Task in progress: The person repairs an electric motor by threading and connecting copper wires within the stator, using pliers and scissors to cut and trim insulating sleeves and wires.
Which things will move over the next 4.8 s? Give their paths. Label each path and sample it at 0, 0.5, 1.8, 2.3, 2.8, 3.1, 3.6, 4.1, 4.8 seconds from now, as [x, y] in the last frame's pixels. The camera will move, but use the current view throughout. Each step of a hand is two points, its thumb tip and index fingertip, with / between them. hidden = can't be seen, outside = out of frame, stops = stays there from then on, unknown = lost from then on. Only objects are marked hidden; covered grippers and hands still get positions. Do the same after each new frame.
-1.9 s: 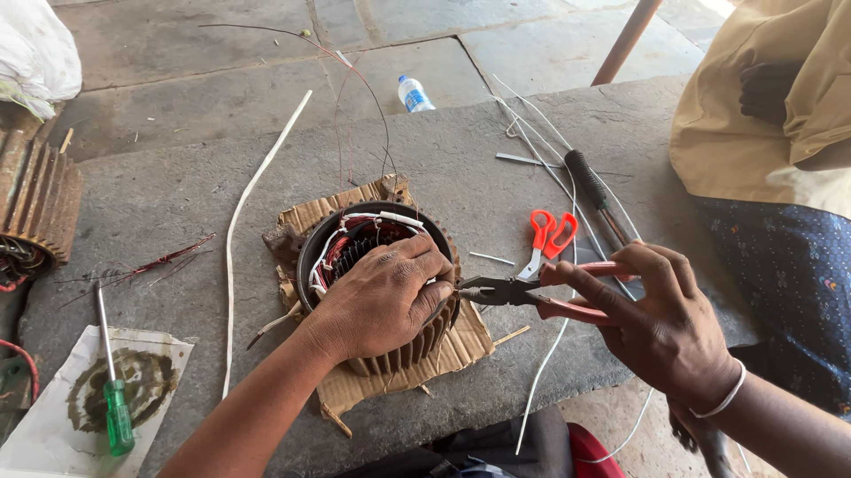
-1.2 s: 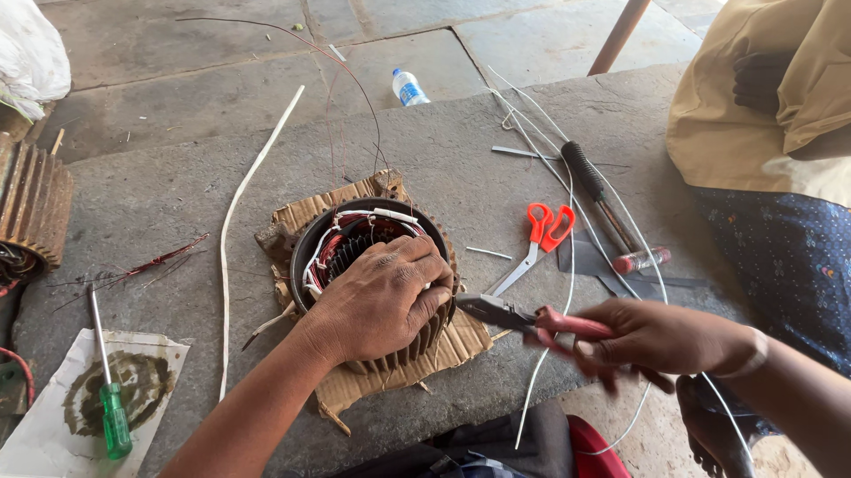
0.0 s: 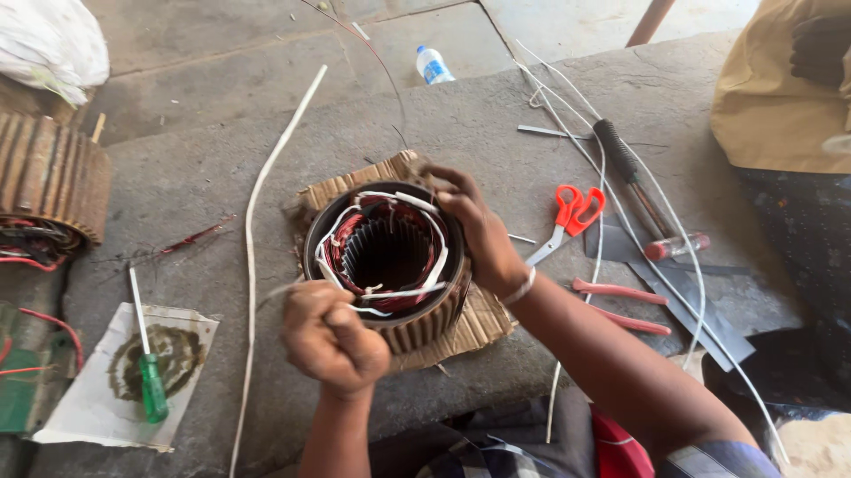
motor stator with copper windings: [386, 266] [382, 257] [385, 249] [387, 251] [386, 248] [388, 246] [391, 245] [391, 246] [384, 249]
left hand: [336, 309]/[327, 292] [414, 330]/[406, 297] [377, 287]/[371, 286] [377, 291]/[373, 276] [366, 287]/[377, 274] [362, 280]/[376, 268] [391, 289]/[391, 271] [379, 298]/[391, 274] [334, 291]/[354, 277]
right hand: [448, 198]/[428, 173] [439, 265]/[418, 250] [400, 287]/[393, 251] [400, 286]/[398, 253] [405, 287]/[389, 243] [403, 283]/[390, 243] [421, 263]/[389, 234] [414, 256]/[398, 233] [426, 283]/[396, 269]

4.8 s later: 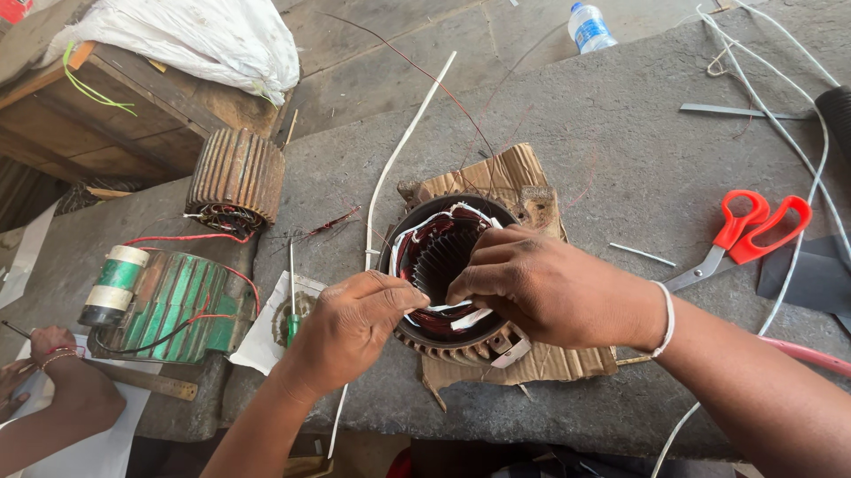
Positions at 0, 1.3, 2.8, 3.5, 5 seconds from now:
left hand: [407, 311]/[423, 300] [417, 334]/[438, 311] [481, 375]/[451, 306] [484, 384]/[455, 317] [424, 277]/[430, 259]
right hand: [492, 317]/[456, 302] [503, 311]/[469, 299] [494, 338]/[478, 300] [490, 362]/[479, 309] [576, 304]/[570, 289]

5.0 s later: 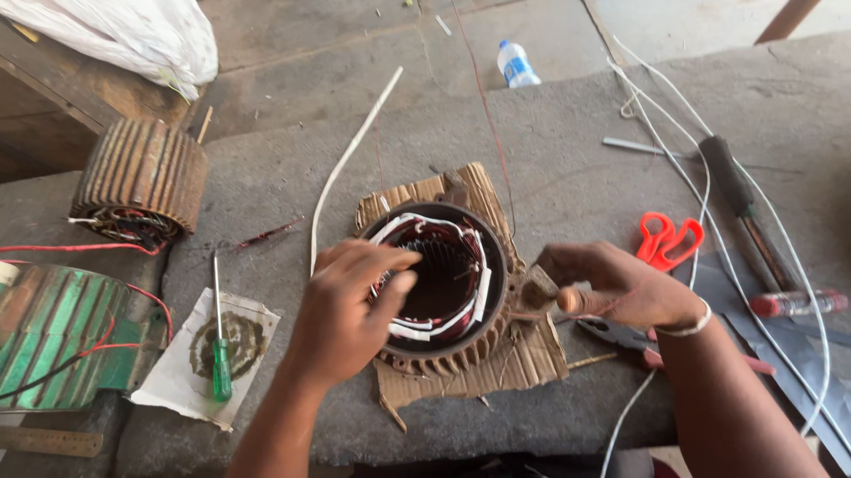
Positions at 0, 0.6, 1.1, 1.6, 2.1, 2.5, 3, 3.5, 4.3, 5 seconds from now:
orange-handled scissors: [658, 252] [658, 252] [658, 252] [658, 252] [662, 257] [682, 236] [811, 476] outside [701, 403] [672, 313]
short white insulating sleeve: hidden hidden hidden hidden hidden hidden hidden hidden [609, 415] [459, 445]
long thin white sleeving: [697, 252] [697, 252] [697, 252] [697, 252] [697, 252] [697, 252] [713, 287] [721, 281] [680, 263] [680, 263]
left hand: [406, 280]/[409, 263] [445, 253]/[440, 251] [502, 293]/[501, 253] [403, 311]/[399, 298] [398, 379]/[389, 366] [535, 458]/[533, 429] [624, 410]/[617, 369] [603, 378]/[596, 362] [612, 418]/[623, 404] [423, 437]/[419, 433]
right hand: [561, 309]/[538, 296] [550, 301]/[528, 291] [581, 276]/[538, 269] [707, 168]/[698, 159] [677, 224]/[661, 217] [716, 231]/[709, 215] outside outside [719, 466]/[698, 447] [465, 466]/[457, 426]

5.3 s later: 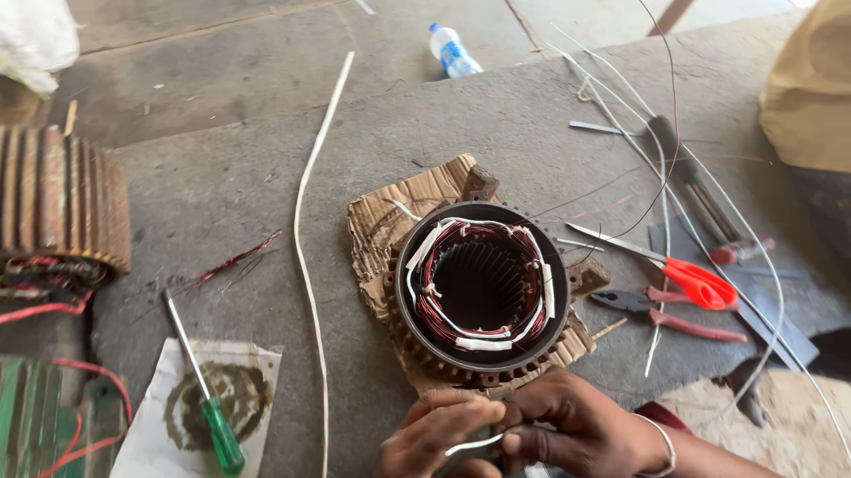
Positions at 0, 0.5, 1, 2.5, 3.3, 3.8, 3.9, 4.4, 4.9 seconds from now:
motor stator with copper windings: [481, 292] [481, 292] [481, 292] [481, 292] [481, 292] [481, 292] [481, 292] [486, 267] [501, 265]
orange-handled scissors: [672, 270] [672, 270] [672, 270] [672, 270] [672, 270] [672, 270] [672, 270] [672, 270] [623, 218]
short white insulating sleeve: [475, 445] outside [140, 325] [260, 317] hidden hidden hidden [536, 341] [557, 341]
left hand: [491, 454]/[489, 431] [403, 457]/[396, 437] [228, 330]/[217, 304] [331, 320]/[325, 306] [471, 308]/[457, 306] [484, 312]/[476, 317] [491, 310]/[481, 313] [512, 346]/[516, 319] [537, 347]/[543, 331]
right hand: [505, 448]/[502, 451] [497, 335]/[489, 323] [338, 334]/[329, 321] [386, 338]/[378, 308] [425, 314]/[426, 311] [532, 350]/[511, 339] [555, 339]/[538, 326] [727, 222]/[717, 206] [624, 226]/[615, 214]

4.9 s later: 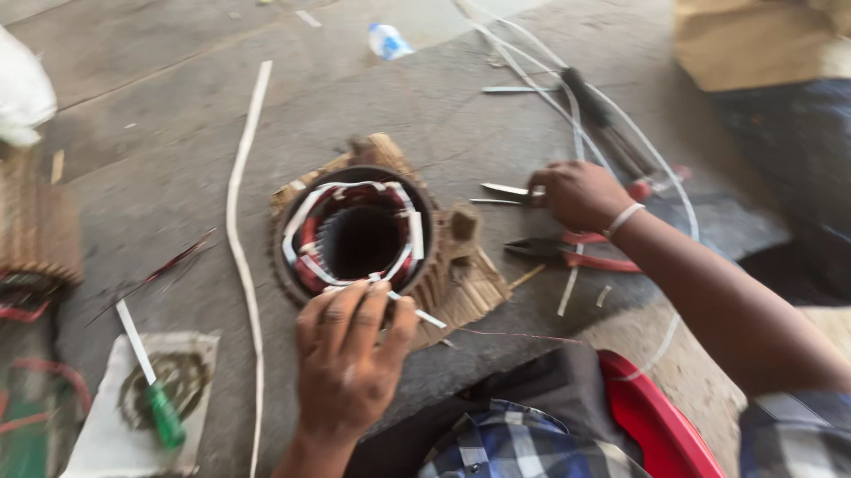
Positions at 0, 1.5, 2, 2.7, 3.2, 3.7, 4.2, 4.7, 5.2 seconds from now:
motor stator with copper windings: [359, 246] [341, 264] [338, 264] [340, 258] [340, 253] [339, 253] [335, 256] [331, 258] [329, 259]
orange-handled scissors: [532, 194] [538, 251] [535, 245] [532, 243] [526, 244] [521, 244] [510, 241] [511, 234] [522, 230]
left hand: [402, 320]/[402, 303] [415, 305]/[415, 279] [409, 330]/[411, 291] [414, 297]/[411, 295] [419, 295]/[418, 285] [412, 309]/[411, 283] [422, 327]/[414, 289] [425, 320]/[419, 293] [429, 318]/[418, 296]
right hand: [538, 201]/[531, 191] [442, 320]/[431, 290] [435, 327]/[432, 294] [433, 321]/[428, 293] [432, 324]/[425, 294] [433, 322]/[431, 294] [438, 325]/[434, 294] [430, 329]/[434, 293] [444, 332]/[449, 307]

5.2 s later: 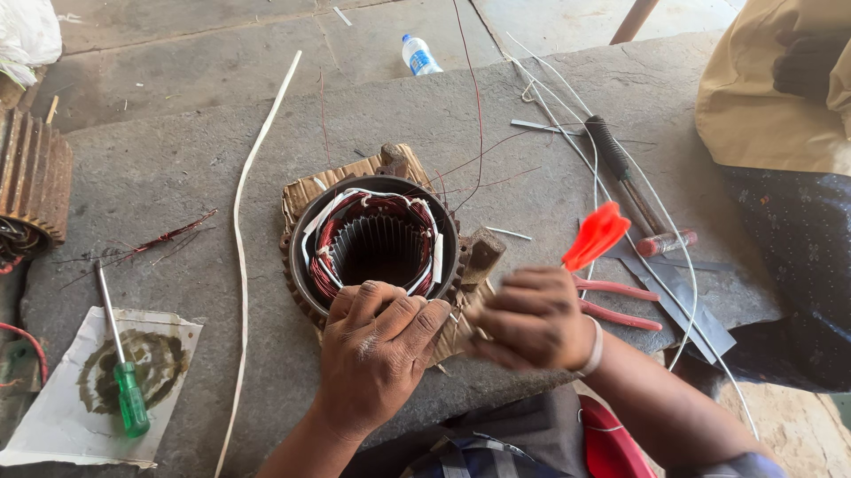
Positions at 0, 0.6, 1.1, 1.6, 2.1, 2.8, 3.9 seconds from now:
orange-handled scissors: [574, 258] [614, 257] [625, 287] [531, 409] stops
left hand: [451, 328]/[444, 304] [435, 326]/[443, 301] [475, 309]/[479, 290] [449, 312]/[443, 296] [449, 316]/[439, 299] [447, 314]/[438, 299] [439, 317]/[439, 296]
right hand: [459, 344]/[470, 320] [452, 356]/[462, 319] [439, 324]/[441, 303] [474, 328]/[482, 313] [516, 332]/[504, 319] [493, 327]/[493, 286] [486, 318]/[489, 295]

